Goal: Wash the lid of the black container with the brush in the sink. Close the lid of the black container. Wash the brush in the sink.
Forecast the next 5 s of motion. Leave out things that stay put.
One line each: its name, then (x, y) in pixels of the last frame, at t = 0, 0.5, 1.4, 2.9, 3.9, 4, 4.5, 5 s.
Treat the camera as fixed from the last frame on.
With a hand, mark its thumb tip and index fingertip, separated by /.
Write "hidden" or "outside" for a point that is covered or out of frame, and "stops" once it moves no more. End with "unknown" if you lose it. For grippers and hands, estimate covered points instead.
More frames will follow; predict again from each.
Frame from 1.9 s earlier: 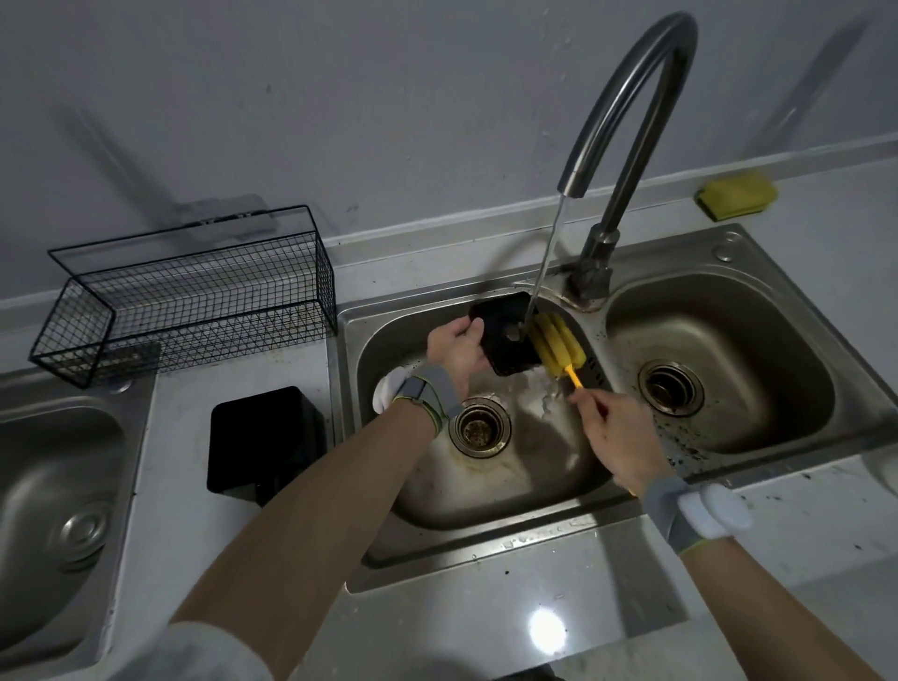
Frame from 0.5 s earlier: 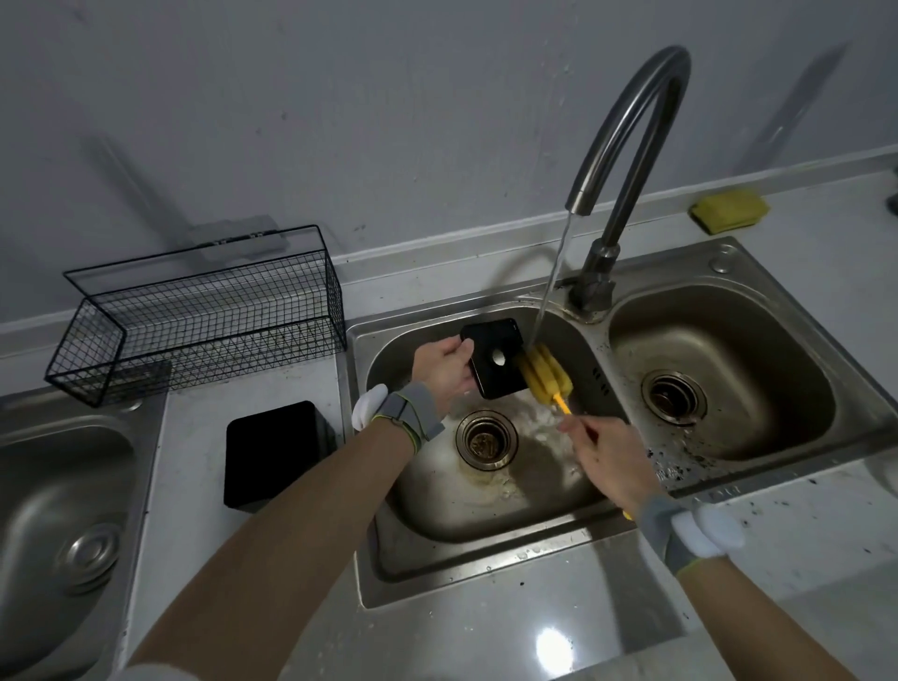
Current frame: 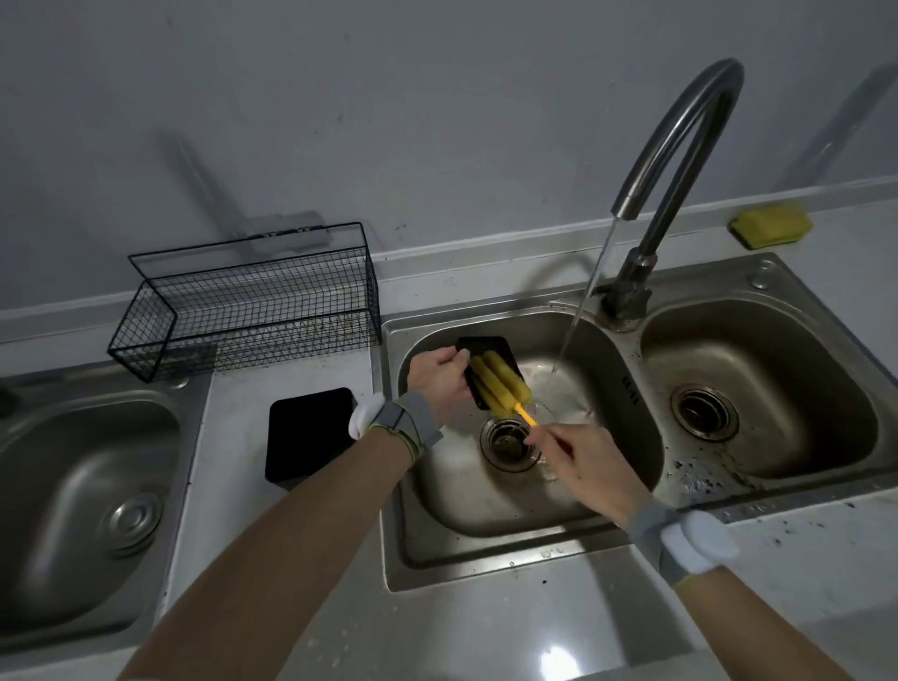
black square lid: (488, 371) (467, 367) (407, 367) (307, 421) (307, 426) stops
yellow sponge brush with orange handle: (515, 403) (539, 326) (502, 297) (384, 343) (380, 350) (378, 351) (469, 354) (551, 385)
left hand: (467, 357)/(458, 352) (434, 356)/(436, 353) (373, 364)/(368, 349) (274, 420)/(275, 420) (275, 436)/(269, 426) (276, 433)/(267, 420) (397, 331)/(399, 311) (569, 357)/(560, 354)
right hand: (534, 429)/(524, 446) (514, 397)/(530, 367) (447, 360)/(483, 344) (352, 405)/(376, 390) (350, 408)/(375, 397) (347, 401)/(375, 399) (462, 361)/(457, 390) (548, 397)/(526, 419)

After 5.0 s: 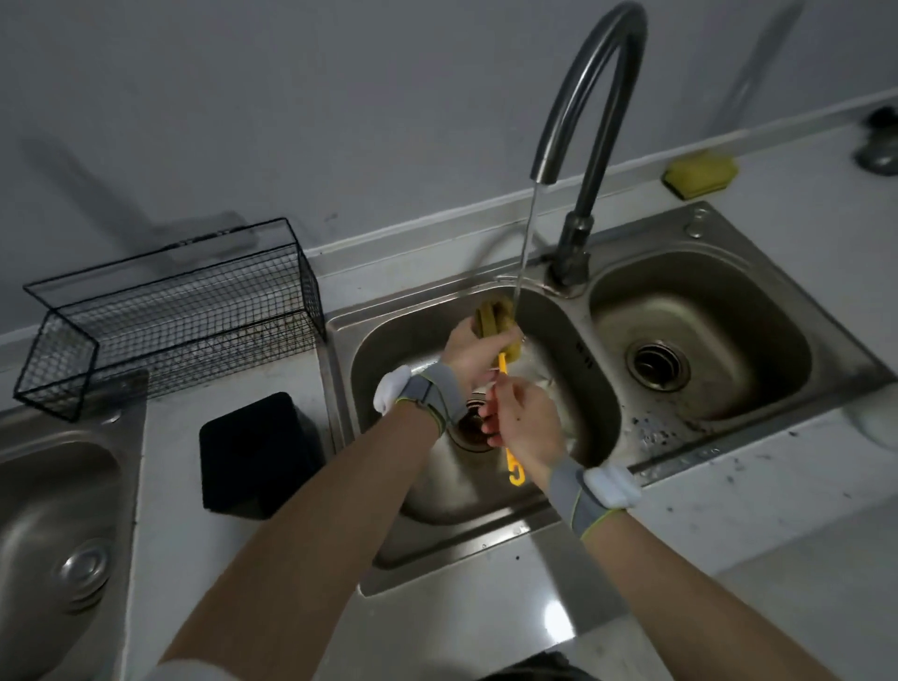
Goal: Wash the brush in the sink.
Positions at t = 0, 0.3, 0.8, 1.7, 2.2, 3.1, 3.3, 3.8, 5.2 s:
left hand: (517, 332)/(507, 330) (510, 335)/(513, 322) (507, 319)/(524, 334) (515, 349)/(509, 335) (494, 343)/(508, 341) (500, 334)/(494, 329) (502, 328)/(511, 332) (499, 328)/(508, 325) (503, 302)/(499, 297)
right hand: (500, 375)/(481, 400) (542, 325)/(528, 355) (503, 345)/(503, 312) (509, 309)/(499, 310) (504, 336)/(505, 322) (510, 347)/(506, 313) (513, 317)/(514, 313) (513, 327)/(510, 319) (516, 294)/(514, 294)

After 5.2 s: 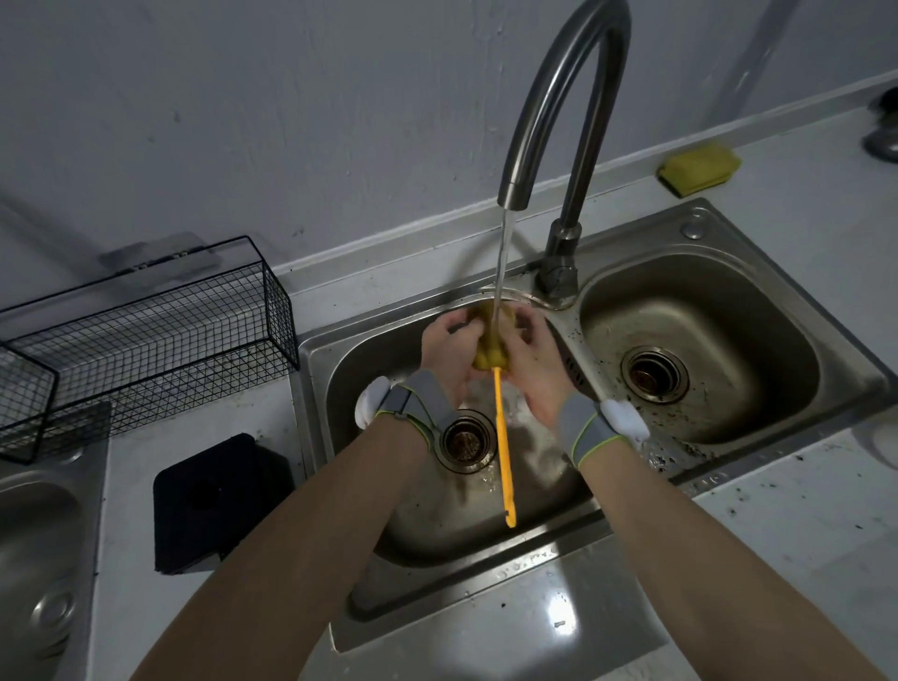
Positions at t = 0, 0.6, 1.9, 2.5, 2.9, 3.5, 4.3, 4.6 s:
yellow sponge brush with orange handle: (497, 379) (508, 380) (521, 393) (515, 389) (508, 392) (510, 391) (510, 388) (511, 382)
left hand: (484, 323)/(480, 316) (481, 300)/(479, 309) (497, 350)/(514, 334) (487, 347)/(477, 310) (479, 344)/(472, 314) (505, 355)/(508, 332) (491, 323)/(497, 333) (482, 323)/(497, 337)
right hand: (498, 315)/(496, 314) (481, 325)/(493, 301) (500, 325)/(501, 337) (495, 337)/(498, 321) (480, 335)/(475, 333) (486, 330)/(496, 313) (520, 322)/(493, 337) (486, 323)/(485, 321)

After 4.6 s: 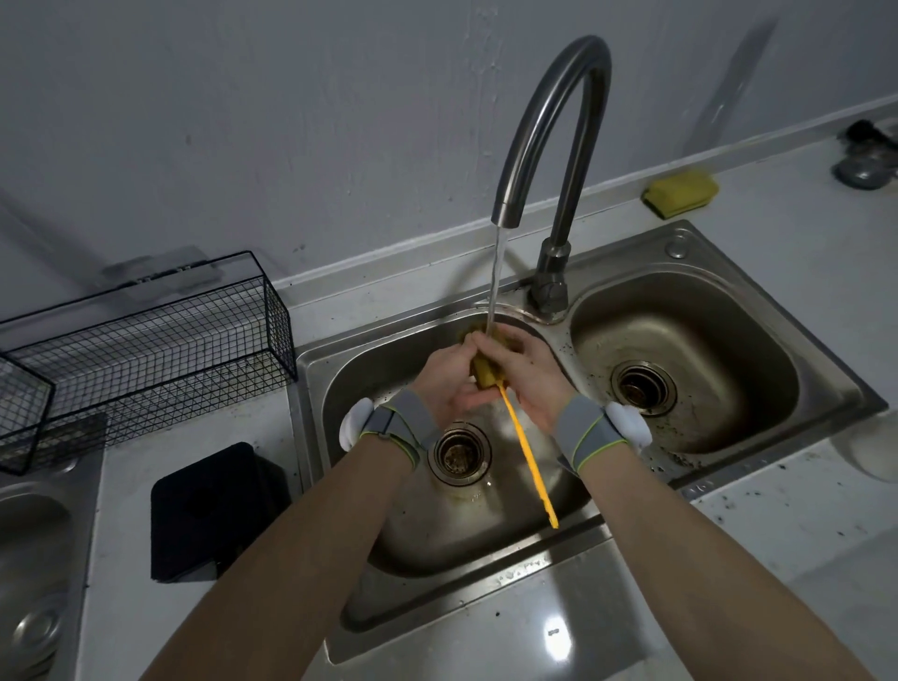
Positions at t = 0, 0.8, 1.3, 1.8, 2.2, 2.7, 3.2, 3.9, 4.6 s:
yellow sponge brush with orange handle: (504, 393) (491, 398) (478, 398) (453, 406) (443, 428) (446, 439) (445, 436) (440, 437) (401, 405)
left hand: (476, 335)/(490, 349) (450, 305)/(488, 341) (441, 305)/(472, 338) (419, 318)/(465, 339) (408, 334)/(408, 331) (407, 322)/(437, 353) (403, 302)/(426, 355) (400, 317)/(432, 358) (371, 340)/(374, 327)
right hand: (480, 335)/(478, 333) (534, 284)/(531, 308) (526, 278)/(512, 298) (438, 331)/(443, 338) (436, 310)/(408, 352) (410, 328)/(401, 360) (416, 298)/(415, 354) (416, 322)/(396, 356) (395, 346)/(372, 333)

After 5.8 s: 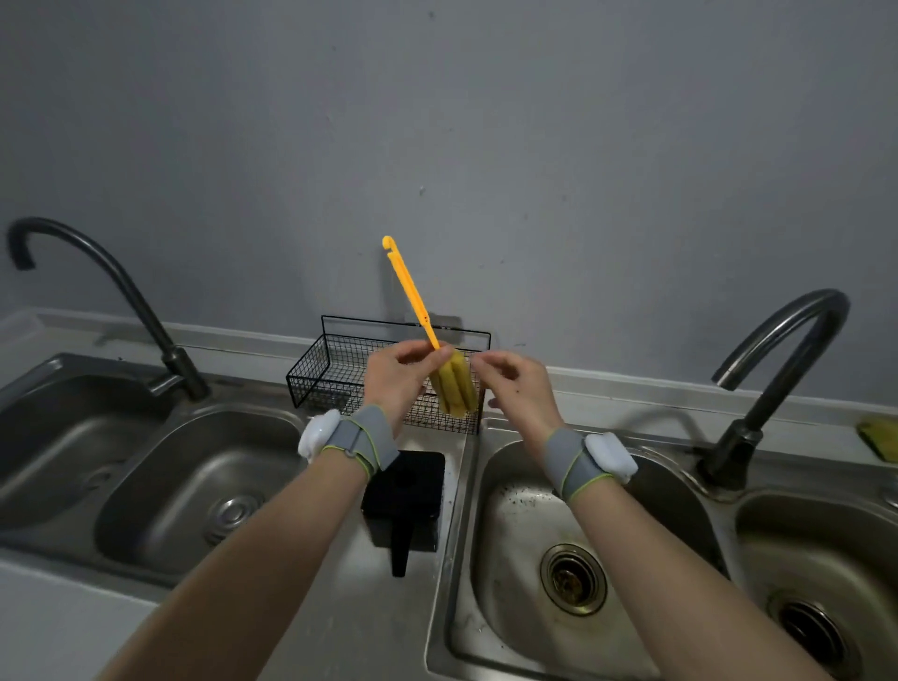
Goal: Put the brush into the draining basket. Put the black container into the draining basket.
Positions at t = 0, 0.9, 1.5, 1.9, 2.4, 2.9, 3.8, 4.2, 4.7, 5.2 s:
black square lid: (406, 483) (406, 483) (406, 483) (406, 483) (406, 483) (406, 483) (408, 478) (411, 471) (420, 375) (438, 310)
yellow sponge brush with orange handle: (435, 344) (334, 315) (325, 345) stops
black container with handle: (403, 513) (403, 513) (403, 513) (403, 513) (403, 513) (403, 513) (408, 509) (410, 502) (419, 405) (436, 337)
left hand: (448, 347)/(444, 344) (332, 310)/(334, 316) (318, 339)/(320, 339) (315, 345)/(319, 347) (326, 344)/(331, 341) (364, 421)/(361, 417) (383, 479)/(389, 477) (384, 473)/(391, 467) (395, 376)/(395, 378) (416, 309)/(412, 309)
right hand: (476, 361)/(475, 358) (337, 336)/(342, 328) (325, 363)/(324, 360) (325, 358)/(328, 365) (334, 340)/(339, 343) (384, 405)/(397, 400) (434, 486)/(447, 482) (435, 480)/(447, 475) (443, 380)/(461, 373) (459, 313)/(470, 314)

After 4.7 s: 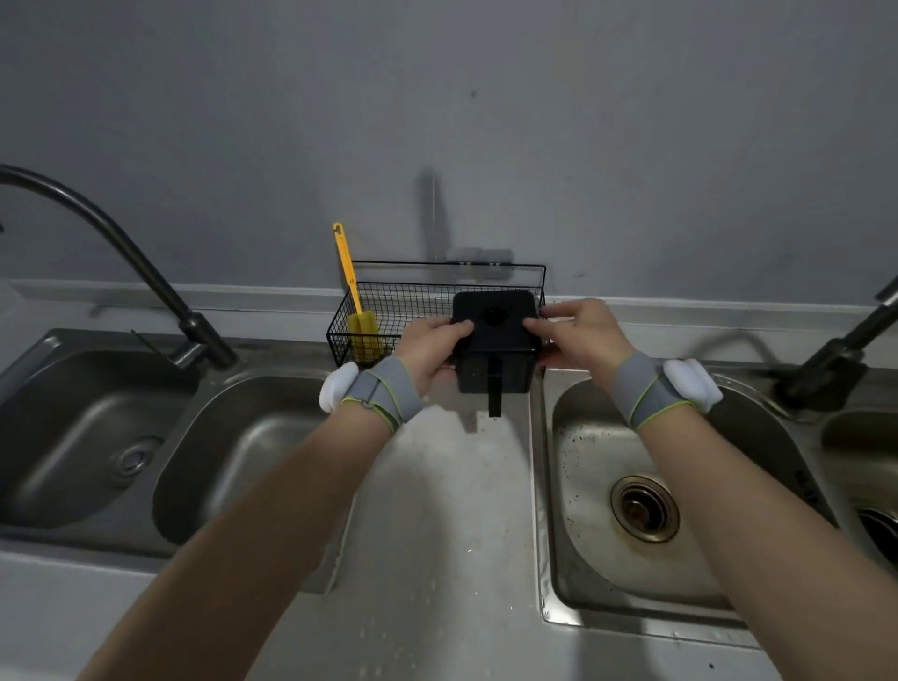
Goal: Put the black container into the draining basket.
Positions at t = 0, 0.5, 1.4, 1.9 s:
black square lid: (495, 320) (500, 243) (501, 296) (498, 300)
black container with handle: (495, 354) (500, 278) (501, 325) (498, 330)
left hand: (470, 324)/(470, 325) (477, 243)/(465, 244) (479, 301)/(476, 299) (474, 300)/(470, 299)
right hand: (523, 323)/(536, 313) (526, 244)/(535, 243) (523, 294)/(532, 290) (521, 296)/(531, 295)

